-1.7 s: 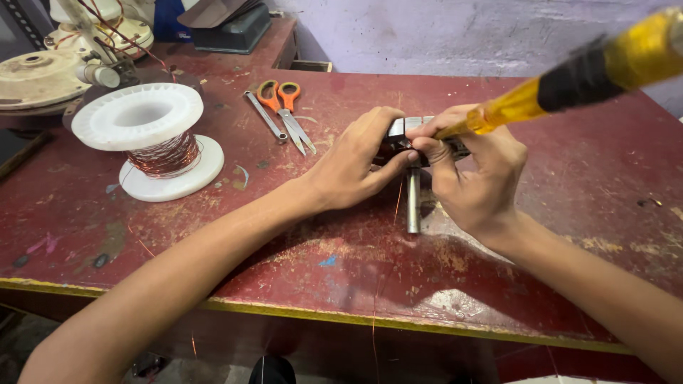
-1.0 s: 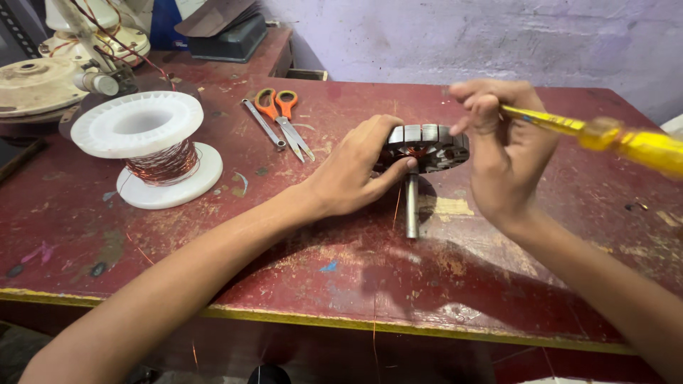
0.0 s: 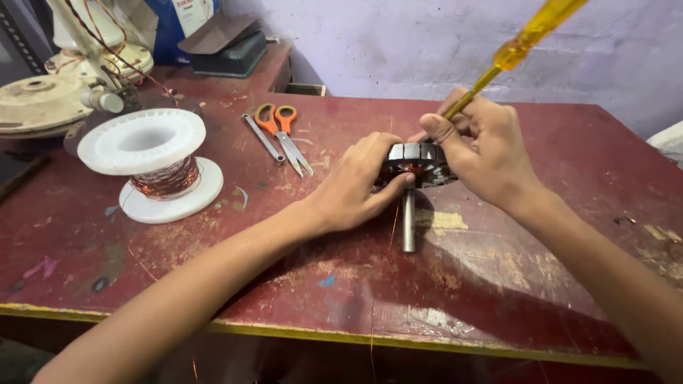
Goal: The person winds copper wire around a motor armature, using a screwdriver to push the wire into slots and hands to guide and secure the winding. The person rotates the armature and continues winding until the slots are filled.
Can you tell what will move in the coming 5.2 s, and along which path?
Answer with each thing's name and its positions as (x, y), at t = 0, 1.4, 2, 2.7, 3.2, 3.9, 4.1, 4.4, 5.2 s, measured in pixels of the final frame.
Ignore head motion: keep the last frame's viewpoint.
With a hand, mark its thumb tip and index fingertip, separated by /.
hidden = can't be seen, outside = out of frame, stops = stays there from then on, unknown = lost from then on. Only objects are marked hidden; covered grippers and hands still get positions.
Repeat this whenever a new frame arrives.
yellow-handled screwdriver: (510, 55) (491, 72) (481, 72) (476, 60) (474, 62) (486, 50) (458, 74) (488, 55) (529, 38)
right hand: (430, 121)/(438, 137) (436, 106)/(445, 135) (431, 112)/(448, 135) (427, 91)/(434, 123) (425, 93)/(429, 131) (430, 90)/(428, 127) (422, 103)/(438, 137) (437, 89)/(431, 125) (465, 66)/(454, 101)

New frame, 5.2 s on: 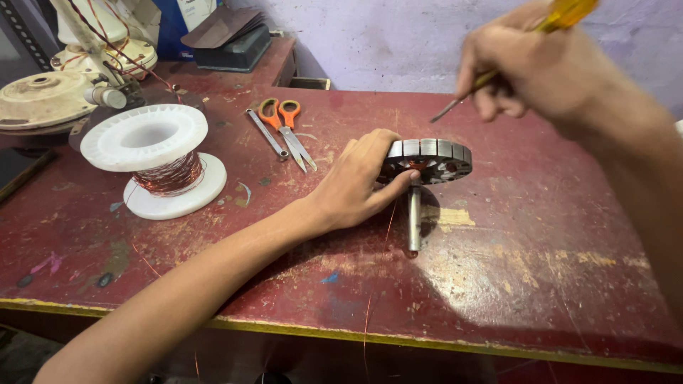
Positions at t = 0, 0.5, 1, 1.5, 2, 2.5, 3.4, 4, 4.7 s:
metal motor armature with shaft: (422, 165) (413, 166) (413, 166) (404, 167) (407, 165) (411, 166) (419, 164) stops
yellow-handled screwdriver: (544, 28) (523, 102) (506, 102) (477, 112) (487, 117) (507, 102) (544, 100) (524, 106) (514, 104)
right hand: (476, 58)/(463, 95) (441, 159)/(441, 171) (431, 147)/(432, 155) (412, 157)/(425, 174) (415, 164)/(419, 168) (425, 160)/(427, 169) (463, 153)/(457, 168) (453, 169)/(454, 184) (450, 172)/(455, 186)

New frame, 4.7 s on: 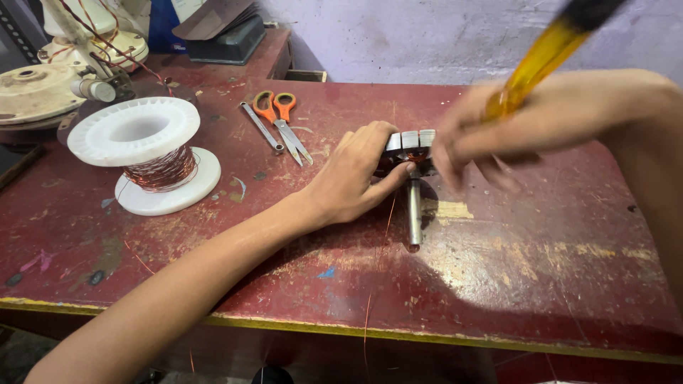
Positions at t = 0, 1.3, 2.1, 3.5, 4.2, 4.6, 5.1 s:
yellow-handled screwdriver: (514, 92) (605, 169) (580, 156) (616, 135) (475, 152) (486, 172) hidden
left hand: (408, 169)/(395, 138) (400, 164)/(386, 138) (399, 168)/(386, 142) (398, 163)/(384, 142) (395, 157)/(387, 141) (401, 164)/(391, 136) (387, 185)/(391, 137)
right hand: (450, 163)/(454, 177) (508, 121)/(501, 173) (480, 140)/(462, 124) (517, 131)/(492, 105) (485, 152)/(498, 160) (507, 173)/(516, 174) (466, 154)/(446, 112)

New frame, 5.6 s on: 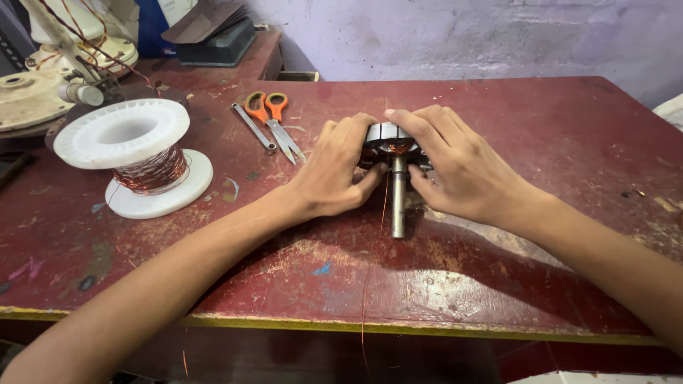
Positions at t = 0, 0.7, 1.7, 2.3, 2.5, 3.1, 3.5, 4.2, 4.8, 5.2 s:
metal motor armature with shaft: (397, 150) (396, 152) (399, 149) (396, 146) (390, 152) (384, 152) (382, 155) (393, 151) stops
thin copper wire strand: (384, 209) (384, 209) (384, 209) (382, 197) (377, 207) (369, 224) (363, 226) (370, 218) stops
left hand: (377, 167)/(376, 127) (380, 163)/(377, 129) (380, 166)/(373, 136) (368, 150)/(368, 121) (365, 162)/(366, 118) (370, 157)/(366, 135) (365, 162)/(358, 140) (376, 163)/(372, 129) (374, 164)/(381, 122) (373, 165)/(377, 126)
right hand: (415, 167)/(396, 112) (402, 174)/(395, 120) (413, 155)/(421, 136) (410, 172)/(406, 174) (409, 186)/(401, 187) (395, 222)/(392, 222) (394, 300)/(395, 295) (406, 165)/(421, 144) (405, 168)/(417, 134) (394, 165)/(413, 123)

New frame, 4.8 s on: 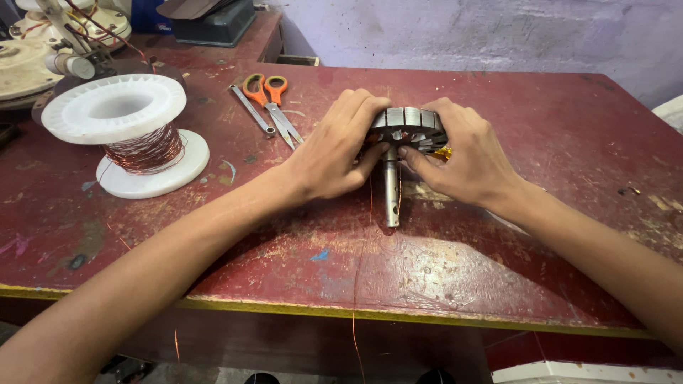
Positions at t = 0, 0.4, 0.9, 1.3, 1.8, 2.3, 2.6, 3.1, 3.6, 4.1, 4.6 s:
metal motor armature with shaft: (399, 134) (400, 132) (395, 132) (394, 134) (403, 137) (408, 136) (408, 135) (408, 137) (411, 135) (413, 136) (405, 135)
thin copper wire strand: (370, 203) (370, 203) (372, 200) (406, 125) (431, 112) (444, 107) (448, 107) (445, 89) (455, 90) (471, 109) (472, 87)
left hand: (378, 147)/(388, 103) (377, 148)/(384, 108) (375, 150)/(384, 108) (378, 150)/(388, 108) (388, 154)/(399, 105) (401, 156)/(408, 96) (401, 155)/(407, 97) (405, 154)/(410, 96) (394, 133)/(399, 103) (397, 134)/(405, 101) (377, 143)/(386, 103)
right hand: (408, 154)/(423, 120) (399, 149)/(422, 106) (399, 159)/(401, 145) (413, 130)/(415, 129) (430, 101)/(430, 107) (443, 85)/(445, 91) (444, 93)/(446, 97) (445, 83)/(450, 83) (454, 84)/(450, 87) (477, 72)/(482, 73) (470, 62)/(471, 67)

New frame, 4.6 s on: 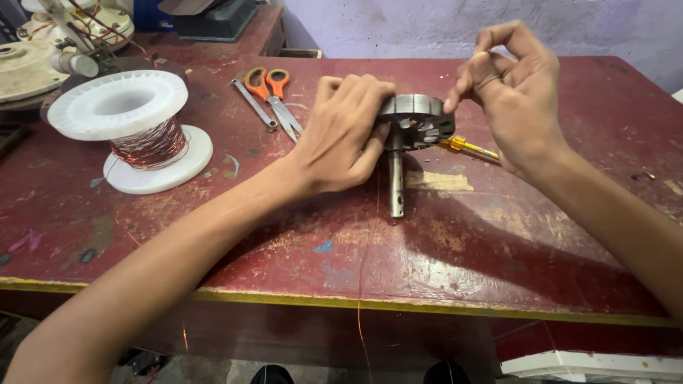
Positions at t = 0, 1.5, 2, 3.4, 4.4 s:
thin copper wire strand: (478, 73) (472, 63) (443, 111) (392, 164) (440, 73)
left hand: (380, 134)/(389, 92) (405, 137)/(417, 88) (408, 136)/(408, 86) (400, 146)/(404, 87) (408, 131)/(408, 52)
right hand: (475, 47)/(476, 52) (473, 51)/(480, 51) (456, 107)/(463, 102) (401, 156)/(402, 156) (443, 75)/(464, 64)

